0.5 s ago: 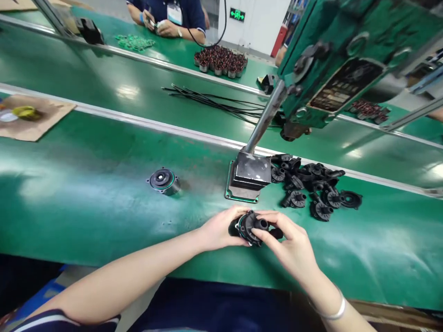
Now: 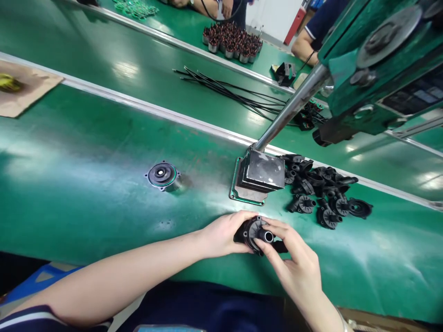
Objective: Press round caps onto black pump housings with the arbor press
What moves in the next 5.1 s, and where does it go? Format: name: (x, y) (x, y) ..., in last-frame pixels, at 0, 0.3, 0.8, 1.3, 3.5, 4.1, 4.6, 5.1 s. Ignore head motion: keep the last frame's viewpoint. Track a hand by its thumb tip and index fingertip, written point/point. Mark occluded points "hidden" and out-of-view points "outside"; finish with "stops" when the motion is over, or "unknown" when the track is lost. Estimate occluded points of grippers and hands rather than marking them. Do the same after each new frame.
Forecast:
black pump housing: (244, 233) (244, 233) (244, 234) (244, 233) (319, 182) (325, 190) hidden outside
round black cap with spout: (261, 235) (260, 233) (263, 237) (263, 235) (327, 162) (334, 170) hidden outside
left hand: (256, 256)/(260, 216) (255, 255)/(259, 216) (256, 255)/(259, 218) (255, 254)/(259, 217) (294, 182)/(288, 143) (293, 185)/(290, 145) (300, 257)/(307, 214) (177, 191)/(190, 158)

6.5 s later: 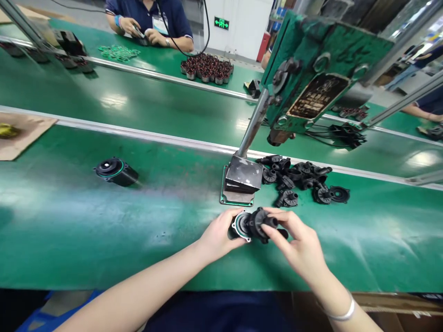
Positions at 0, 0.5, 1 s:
round black cap with spout: (261, 224) (227, 202) (229, 196)
right hand: (268, 231)/(271, 221) (251, 231)/(253, 220) (250, 230)/(252, 219)

